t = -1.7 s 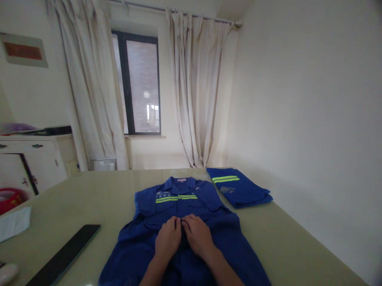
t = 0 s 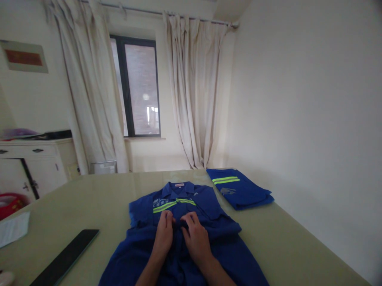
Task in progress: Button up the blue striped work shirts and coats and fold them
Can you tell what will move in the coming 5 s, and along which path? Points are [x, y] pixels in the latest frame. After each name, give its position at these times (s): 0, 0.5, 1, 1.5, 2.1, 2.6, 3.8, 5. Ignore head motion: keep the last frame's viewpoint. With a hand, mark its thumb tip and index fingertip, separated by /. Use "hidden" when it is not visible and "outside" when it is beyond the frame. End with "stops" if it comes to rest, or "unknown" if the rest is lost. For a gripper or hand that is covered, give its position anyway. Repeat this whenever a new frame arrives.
blue work shirt with neon stripes and chest lettering: [178, 237] [182, 238] [183, 235] [182, 231] [184, 243] [183, 235] stops
left hand: [173, 211]/[175, 219] [181, 218]/[182, 214] [183, 219]/[183, 216] [177, 221]/[180, 214] [173, 241]/[180, 234] [180, 210]/[179, 215] [182, 194]/[181, 198] [182, 194]/[182, 197]
right hand: [186, 228]/[180, 222] [185, 223]/[181, 224] [188, 225]/[184, 228] [187, 226]/[184, 218] [187, 231]/[188, 229] [185, 212]/[182, 215] [185, 197]/[184, 199] [185, 197]/[184, 199]

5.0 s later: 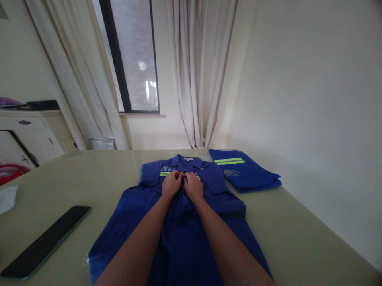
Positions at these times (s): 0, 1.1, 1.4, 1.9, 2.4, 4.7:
blue work shirt with neon stripes and chest lettering: [181, 214] [181, 214] [181, 214] [181, 214] [180, 214] [177, 229]
right hand: [185, 177]/[183, 178] [186, 175]/[184, 177] [186, 175]/[185, 177] [186, 175]/[185, 177] [183, 177]/[182, 178] [185, 245]/[184, 217]

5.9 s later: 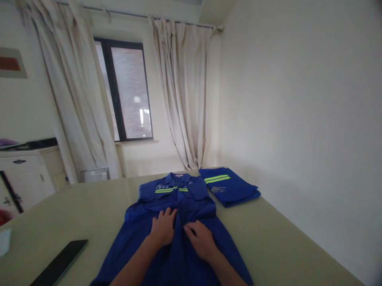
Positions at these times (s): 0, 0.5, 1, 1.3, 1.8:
blue work shirt with neon stripes and chest lettering: [177, 226] [179, 218] [127, 207] [114, 220] [114, 220]
dark blue work shirt with neon stripes and back logo: [229, 186] [229, 186] [229, 186] [226, 187] [193, 218]
left hand: [173, 225]/[177, 209] [175, 211]/[179, 201] [124, 185]/[126, 178] [149, 223]/[149, 212] [185, 250]/[185, 222]
right hand: [186, 226]/[182, 227] [209, 204]/[207, 202] [219, 207]/[223, 196] [210, 209]/[211, 201] [190, 232]/[180, 231]

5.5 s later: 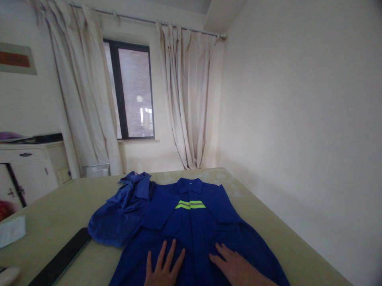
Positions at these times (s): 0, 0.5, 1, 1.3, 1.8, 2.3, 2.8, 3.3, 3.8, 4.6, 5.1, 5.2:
dark blue work shirt with neon stripes and back logo: [192, 232] [189, 216] [191, 231] [186, 215] [186, 217] [187, 218] [185, 214] stops
left hand: [182, 275]/[183, 250] [181, 258]/[184, 239] outside/[184, 256] [183, 232]/[180, 218] [181, 240]/[186, 233] [193, 234]/[195, 231] [186, 221]/[185, 227] [189, 231]/[190, 222] [184, 222]/[185, 223] stops
right hand: outside/[210, 252] [212, 227]/[212, 222] outside/[210, 253] [186, 234]/[189, 217] [194, 235]/[188, 227] [195, 215]/[197, 215] [184, 225]/[185, 224] [188, 218]/[190, 224] [188, 225]/[187, 224] stops

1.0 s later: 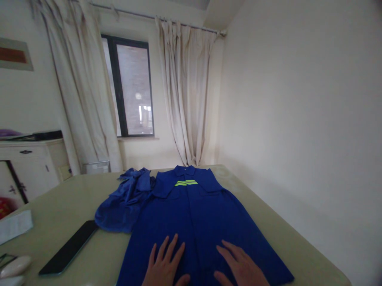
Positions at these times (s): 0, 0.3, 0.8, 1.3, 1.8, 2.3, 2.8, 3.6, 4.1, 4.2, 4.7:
dark blue work shirt with neon stripes and back logo: [191, 222] [186, 208] [186, 210] [187, 210] [186, 207] stops
left hand: [185, 272]/[184, 245] [183, 224]/[180, 211] [181, 230]/[186, 224] [193, 225]/[194, 222] [186, 213]/[185, 219] [188, 222]/[190, 214] [184, 214]/[185, 215] [184, 213]/[185, 217] stops
right hand: [209, 272]/[208, 242] [186, 225]/[188, 210] [193, 226]/[188, 219] [195, 207]/[197, 208] [184, 217]/[185, 215] [188, 210]/[190, 216] [188, 217]/[187, 215] [187, 216]/[187, 218] [186, 216]/[189, 217] [186, 216]/[188, 217] [187, 212]/[188, 215]

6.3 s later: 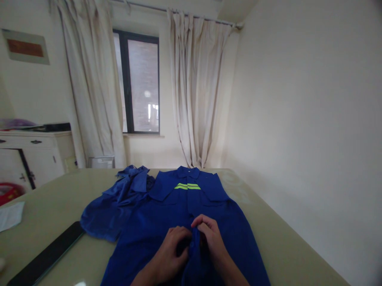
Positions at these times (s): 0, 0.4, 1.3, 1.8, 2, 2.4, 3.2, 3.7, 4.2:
dark blue work shirt with neon stripes and back logo: [188, 221] [188, 220] [187, 218] [187, 219] [187, 219] [187, 218] [186, 231] [188, 233] [185, 215]
left hand: [188, 247]/[195, 243] [184, 227]/[186, 230] [187, 227]/[186, 231] [186, 226]/[184, 233] [187, 226]/[184, 234] [186, 229]/[187, 232] [183, 235]/[186, 234] [185, 228]/[187, 222] [183, 210]/[188, 206]
right hand: [197, 224]/[193, 228] [188, 227]/[192, 234] [187, 235]/[184, 231] [187, 233]/[185, 237] [187, 233]/[186, 239] [188, 232]/[185, 228] [194, 229]/[191, 223] [194, 226]/[190, 224] [189, 207]/[188, 209]

